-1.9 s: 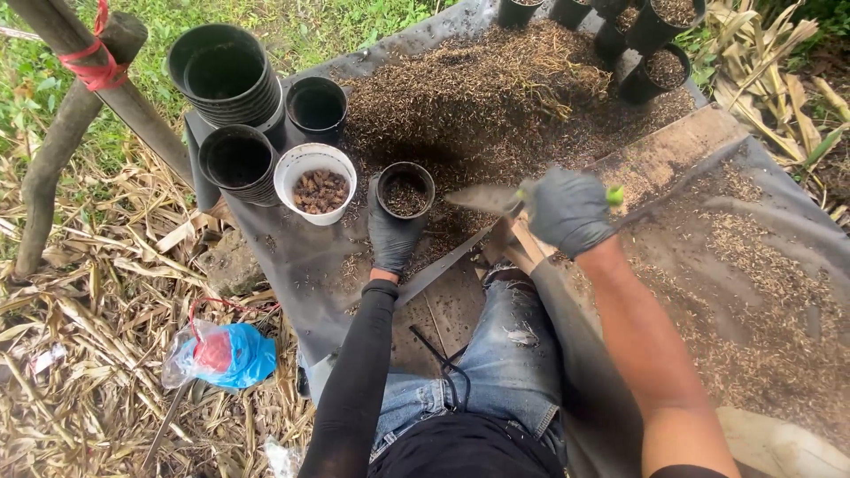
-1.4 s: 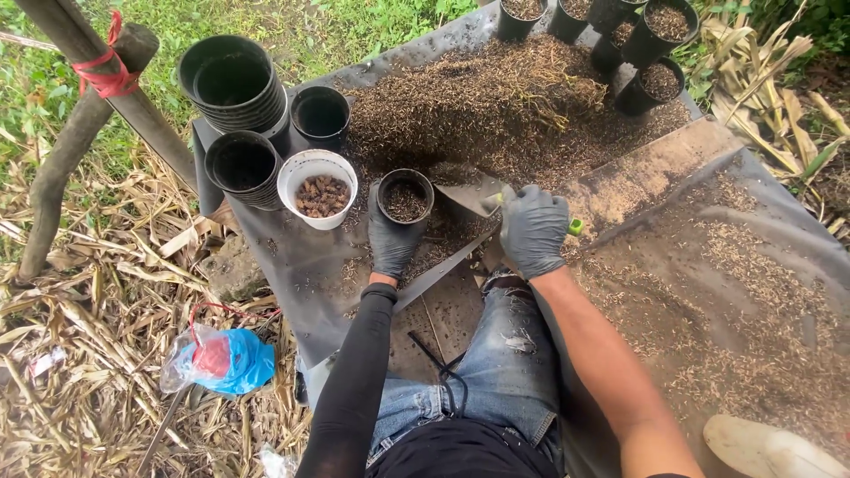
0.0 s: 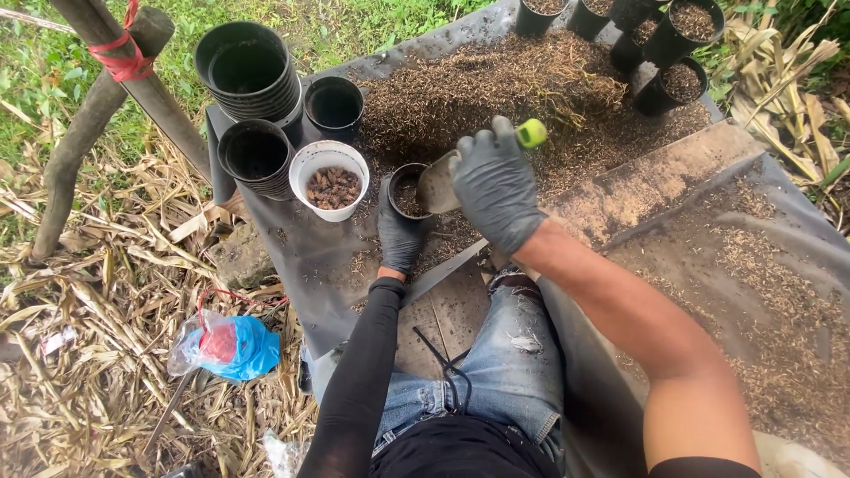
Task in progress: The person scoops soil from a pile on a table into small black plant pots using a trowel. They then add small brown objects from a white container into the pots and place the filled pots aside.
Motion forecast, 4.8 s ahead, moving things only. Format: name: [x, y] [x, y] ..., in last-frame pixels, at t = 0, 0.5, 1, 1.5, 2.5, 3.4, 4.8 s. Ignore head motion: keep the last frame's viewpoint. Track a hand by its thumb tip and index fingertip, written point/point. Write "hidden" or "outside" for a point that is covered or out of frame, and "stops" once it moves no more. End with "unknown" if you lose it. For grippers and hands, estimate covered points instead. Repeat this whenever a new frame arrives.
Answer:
metal trowel with green-tipped handle: [465, 170] [524, 142] [516, 237] [516, 216] [490, 180] [463, 168] [540, 247]
left hand: [435, 208]/[405, 176] [444, 206]/[401, 172] [442, 210]/[406, 172] [405, 186]/[406, 169] [432, 209]/[399, 177] [431, 208]/[406, 185] [446, 212]/[411, 171]
right hand: [477, 166]/[482, 168] [524, 145]/[529, 151] [515, 240]/[533, 243] [524, 225]/[537, 224] [505, 182]/[502, 180] [466, 162]/[479, 173] [505, 260]/[517, 259]

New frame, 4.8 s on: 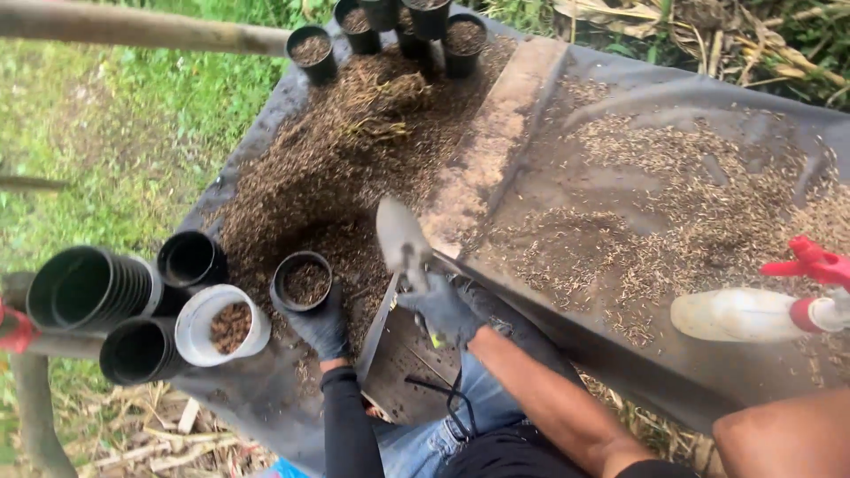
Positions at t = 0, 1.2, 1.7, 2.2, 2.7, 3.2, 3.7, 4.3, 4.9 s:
metal trowel with green-tipped handle: [414, 266] [439, 267] [422, 260] [416, 261] [432, 277] [435, 270] [453, 223] [452, 166] [445, 196]
right hand: [391, 298]/[404, 287] [416, 274]/[405, 284] [395, 267]/[383, 277] [392, 271]/[386, 282] [401, 276]/[393, 289] [408, 272]/[399, 282] [434, 225]/[421, 233] [443, 158]/[431, 168] [426, 196]/[419, 208]

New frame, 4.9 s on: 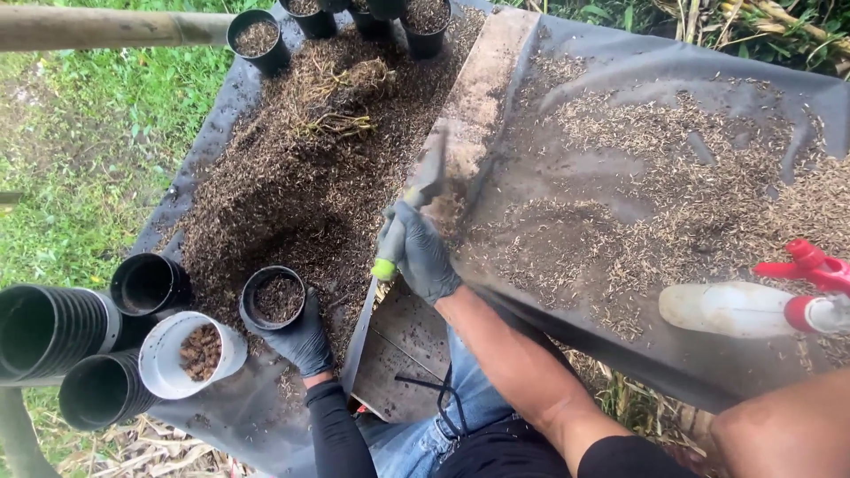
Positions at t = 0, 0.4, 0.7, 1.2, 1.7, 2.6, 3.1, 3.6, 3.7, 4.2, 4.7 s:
metal trowel with green-tipped handle: [413, 198] [414, 208] [422, 197] [427, 162] [422, 154] [341, 259] [338, 229] [295, 204] [296, 218] [276, 240] [306, 233]
left hand: [312, 294]/[248, 297] [313, 295]/[248, 296] [314, 298]/[249, 295] [311, 297]/[244, 297] [308, 296]/[240, 300] [307, 297]/[242, 304] [308, 298]/[243, 302] [303, 300]/[244, 301] [304, 298]/[240, 302] [299, 300]/[238, 303] [293, 300]/[234, 305]
right hand: [392, 200]/[386, 212] [391, 209]/[387, 221] [397, 199]/[394, 209] [413, 168]/[410, 177] [418, 163]/[399, 176] [314, 267]/[315, 304] [319, 262]/[328, 267] [305, 254]/[322, 239] [304, 257]/[318, 240] [286, 268]/[304, 252] [316, 267]/[327, 258]

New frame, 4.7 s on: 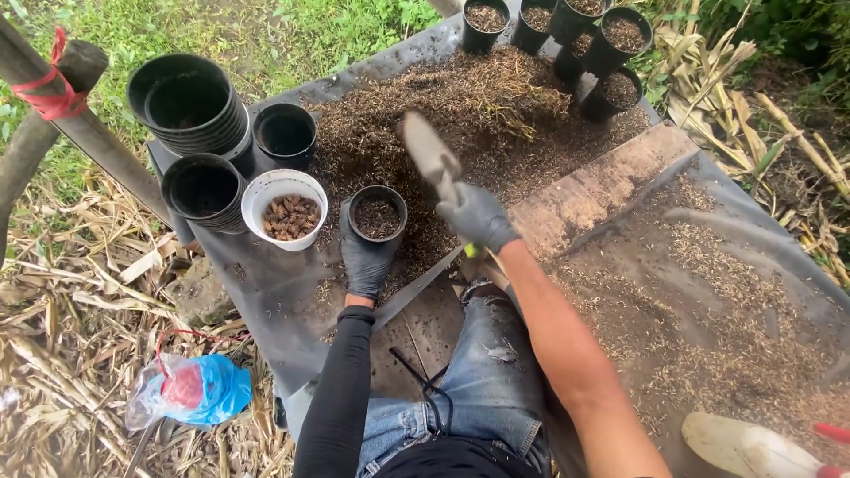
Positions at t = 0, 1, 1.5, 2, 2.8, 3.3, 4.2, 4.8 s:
metal trowel with green-tipped handle: [445, 182] [548, 194] [488, 229] [491, 198] [526, 183] [507, 183] [510, 172] [441, 172]
small black plant pot: [377, 215] [378, 215] [363, 217] [359, 216] stops
left hand: [403, 226]/[361, 196] [404, 230]/[361, 199] [396, 227]/[352, 201] [388, 226]/[343, 203] [386, 229]/[342, 204] [386, 228]/[341, 204] [383, 230]/[341, 201] [380, 225]/[340, 196]
right hand: [436, 213]/[441, 213] [546, 210]/[559, 195] [493, 243]/[499, 232] [491, 210]/[496, 199] [537, 184]/[547, 182] [515, 194]/[513, 181] [519, 182]/[513, 161] [455, 183]/[451, 169]

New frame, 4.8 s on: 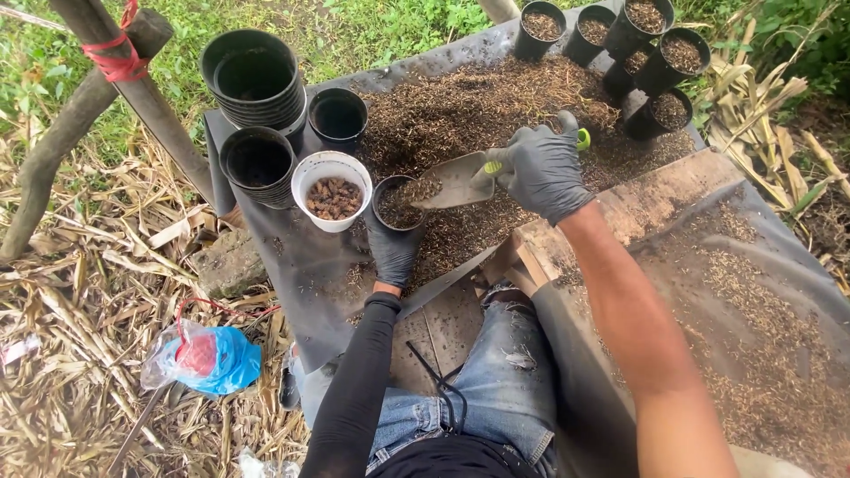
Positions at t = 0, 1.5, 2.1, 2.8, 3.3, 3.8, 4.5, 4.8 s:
metal trowel with green-tipped handle: [489, 169] [521, 206] [536, 216] stops
small black plant pot: [398, 204] [397, 204] [405, 197] [409, 195] [415, 193] [395, 213] [390, 209] [388, 208]
small brown bulb: hidden hidden hidden hidden hidden [342, 177] [390, 171] [405, 198]
left hand: [421, 214]/[387, 181] [415, 216]/[382, 185] [406, 226]/[381, 197] [413, 221]/[387, 198] [422, 216]/[389, 196] [420, 212]/[374, 183] [404, 214]/[379, 183] [400, 214]/[381, 188]
right hand: [499, 182]/[496, 167] [515, 194]/[515, 172] [319, 181]/[306, 173] [335, 190]/[332, 187] [330, 194]/[322, 190] [346, 187]/[337, 177] [387, 177]/[388, 163] [411, 201]/[404, 196]

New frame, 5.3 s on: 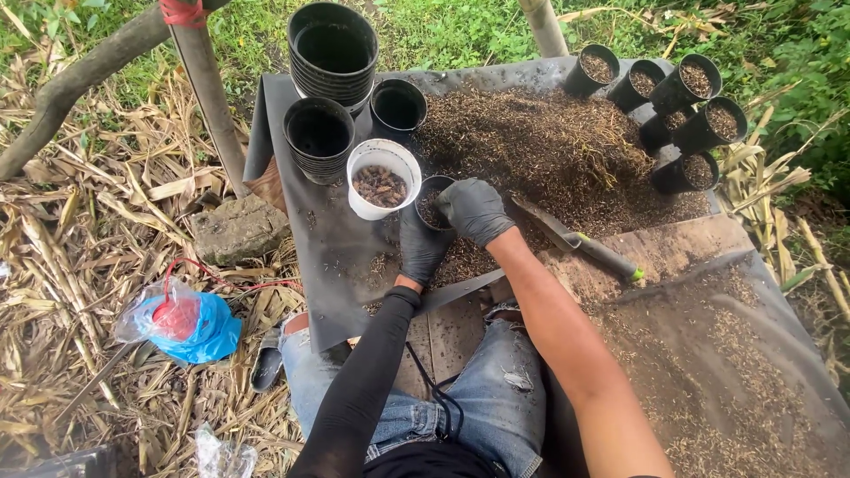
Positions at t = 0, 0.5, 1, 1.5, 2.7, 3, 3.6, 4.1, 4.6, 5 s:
metal trowel with green-tipped handle: [575, 240] [575, 240] [572, 236] [573, 236] [534, 200] [529, 190] [564, 188] [541, 184] [569, 219] [554, 214]
right hand: [442, 203]/[439, 204] [445, 201]/[436, 199] [563, 229]/[557, 218] [578, 249]/[571, 228] [546, 205]/[534, 193] [542, 194]/[523, 178] [579, 195]/[560, 175] [566, 187]/[549, 181] [581, 219]/[572, 218] [564, 223]/[556, 203]

